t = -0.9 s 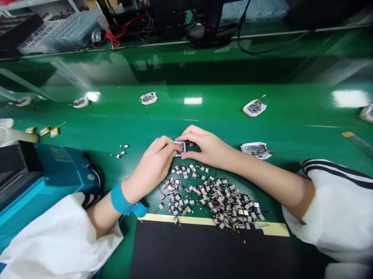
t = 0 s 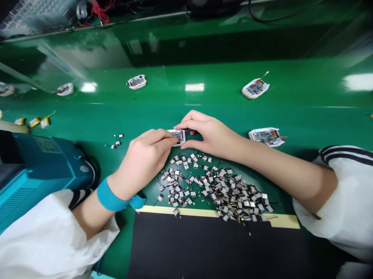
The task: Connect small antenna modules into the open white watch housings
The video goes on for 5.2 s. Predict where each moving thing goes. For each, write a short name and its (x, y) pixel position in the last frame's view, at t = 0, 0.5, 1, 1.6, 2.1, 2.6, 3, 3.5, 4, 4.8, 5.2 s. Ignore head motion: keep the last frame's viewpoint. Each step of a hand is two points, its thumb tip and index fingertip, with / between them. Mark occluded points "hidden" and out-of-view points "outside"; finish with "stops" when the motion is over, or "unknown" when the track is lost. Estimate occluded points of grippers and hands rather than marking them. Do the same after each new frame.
open white watch housing: (177, 137) (179, 137) (179, 137) (178, 137) (177, 138) (173, 136) (170, 140) (172, 144) (187, 143) (183, 138) (185, 142)
small black pressing tool: hidden (193, 132) (193, 132) (193, 133) (195, 123) (185, 132) (178, 138) (181, 136) (203, 129) hidden hidden
left hand: (173, 145)/(180, 142) (175, 144)/(180, 141) (174, 143)/(182, 142) (177, 144)/(182, 142) (177, 144)/(181, 142) (174, 145)/(179, 144) (173, 147)/(177, 146) (167, 146)/(178, 146) (167, 145)/(169, 107) (185, 149)/(181, 114) (186, 152)/(182, 116)
right hand: (180, 148)/(174, 131) (181, 146)/(175, 131) (181, 147)/(176, 132) (182, 146)/(175, 131) (187, 128)/(188, 127) (177, 138)/(178, 140) (174, 140)/(179, 147) (166, 137)/(186, 140) (189, 134)/(189, 131) (186, 134)/(187, 130) (181, 134)/(180, 134)

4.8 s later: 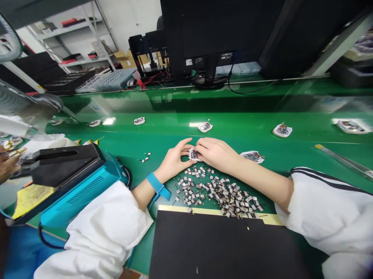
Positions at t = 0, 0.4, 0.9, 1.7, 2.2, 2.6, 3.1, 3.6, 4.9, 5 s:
open white watch housing: (195, 155) (196, 158) (196, 154) (195, 154) (191, 154) (192, 155) (191, 154) (165, 122) stops
open white watch housing: (205, 127) (205, 127) (205, 127) (205, 127) (205, 127) (205, 127) (205, 127) (183, 125) (197, 147) (199, 147)
left hand: (196, 162)/(194, 140) (197, 165)/(195, 141) (197, 162)/(192, 141) (197, 162)/(190, 142) (196, 161)/(189, 144) (195, 162)/(190, 144) (195, 161)/(190, 144) (168, 126)/(164, 115) (194, 157)/(195, 157) (194, 157)/(195, 157)
right hand: (197, 152)/(197, 151) (194, 152)/(193, 152) (195, 149)/(193, 150) (194, 149)/(194, 150) (195, 154)/(196, 156) (193, 152)/(193, 152) (192, 152)/(192, 154) (186, 134)/(186, 127) (197, 160)/(193, 149) (197, 160)/(193, 149)

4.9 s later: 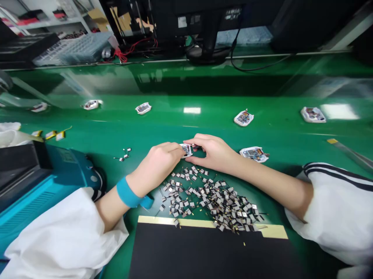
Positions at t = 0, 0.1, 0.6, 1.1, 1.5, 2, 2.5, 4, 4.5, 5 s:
open white watch housing: (186, 150) (188, 150) (191, 150) (193, 151) (193, 151) (193, 152) (192, 153) (182, 156) (182, 155) (172, 148)
small black pressing tool: (196, 147) (196, 148) (197, 148) (198, 147) (197, 147) (197, 147) (203, 140) (194, 149) (194, 147) (199, 140)
left hand: (184, 156)/(185, 155) (183, 156)/(185, 155) (183, 155)/(185, 155) (184, 154)/(186, 154) (183, 154)/(185, 155) (184, 153)/(184, 156) (184, 153)/(184, 155) (185, 153)/(180, 159) (184, 155)/(183, 156) (173, 153)/(185, 129)
right hand: (188, 159)/(183, 144) (188, 159)/(184, 144) (188, 158)/(185, 145) (188, 158)/(186, 147) (188, 158)/(186, 147) (188, 158)/(187, 148) (203, 142)/(194, 143) (191, 149)/(195, 154) (190, 147)/(197, 153) (195, 141)/(192, 143)

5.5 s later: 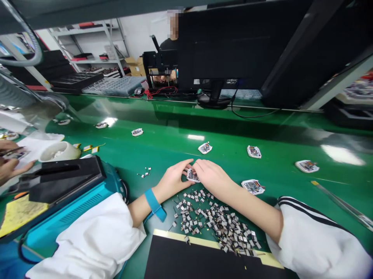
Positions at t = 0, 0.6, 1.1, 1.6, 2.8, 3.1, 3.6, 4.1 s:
open white watch housing: (193, 175) (190, 178) (186, 175) (182, 175) (178, 175) (168, 147) (164, 138) (164, 138)
open white watch housing: (205, 148) (205, 148) (205, 148) (205, 148) (205, 148) (205, 148) (188, 147) (190, 172)
left hand: (194, 182)/(195, 161) (196, 184)/(194, 161) (194, 180)/(192, 161) (193, 181)/(189, 162) (193, 180)/(189, 164) (177, 151)/(170, 140) (173, 156)/(177, 150) (182, 191)/(185, 194)
right hand: (197, 171)/(196, 172) (191, 172)/(194, 174) (193, 169)/(192, 170) (190, 170)/(190, 171) (186, 171)/(187, 173) (191, 148)/(183, 142) (189, 154)/(190, 147) (197, 167)/(193, 167)

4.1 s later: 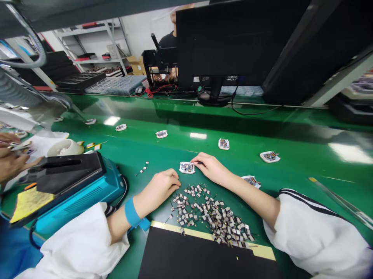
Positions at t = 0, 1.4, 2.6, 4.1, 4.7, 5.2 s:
open white watch housing: (187, 167) (187, 166) (178, 169) (188, 171) (184, 169) (185, 171)
left hand: (179, 185)/(182, 188) (170, 175)/(174, 174) (171, 177)/(175, 176) (190, 176)/(191, 158) (192, 177)/(188, 156) (192, 179)/(189, 158)
right hand: (194, 163)/(190, 163) (189, 174)/(187, 162) (189, 174)/(185, 165) (195, 172)/(191, 170) (190, 169)/(191, 169) (192, 167)/(188, 167)

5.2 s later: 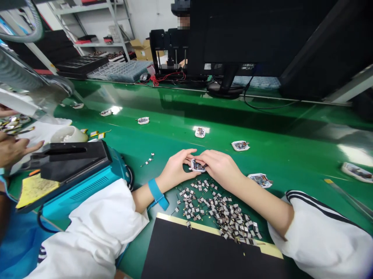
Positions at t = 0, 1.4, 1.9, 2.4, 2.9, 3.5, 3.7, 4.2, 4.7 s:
open white watch housing: (198, 165) (197, 166) (191, 161) (170, 131) (161, 127) stops
open white watch housing: (200, 133) (200, 133) (200, 133) (184, 129) (188, 155) (183, 158) (183, 159) (184, 162) (187, 167)
small black pressing tool: hidden hidden hidden hidden (200, 155) (195, 161) (195, 162) hidden hidden
left hand: (200, 174)/(198, 152) (199, 173)/(194, 153) (198, 169)/(192, 151) (171, 125)/(167, 121) (188, 161)/(186, 142) (190, 168)/(184, 153) (190, 169)/(185, 155) (191, 171)/(187, 158) (193, 176)/(190, 161)
right hand: (201, 161)/(196, 161) (196, 161)/(195, 160) (193, 158)/(191, 158) (183, 129)/(189, 127) (189, 161)/(184, 149) (192, 161)/(188, 160) (192, 162)/(188, 161) (191, 163)/(186, 161) (191, 163)/(193, 164)

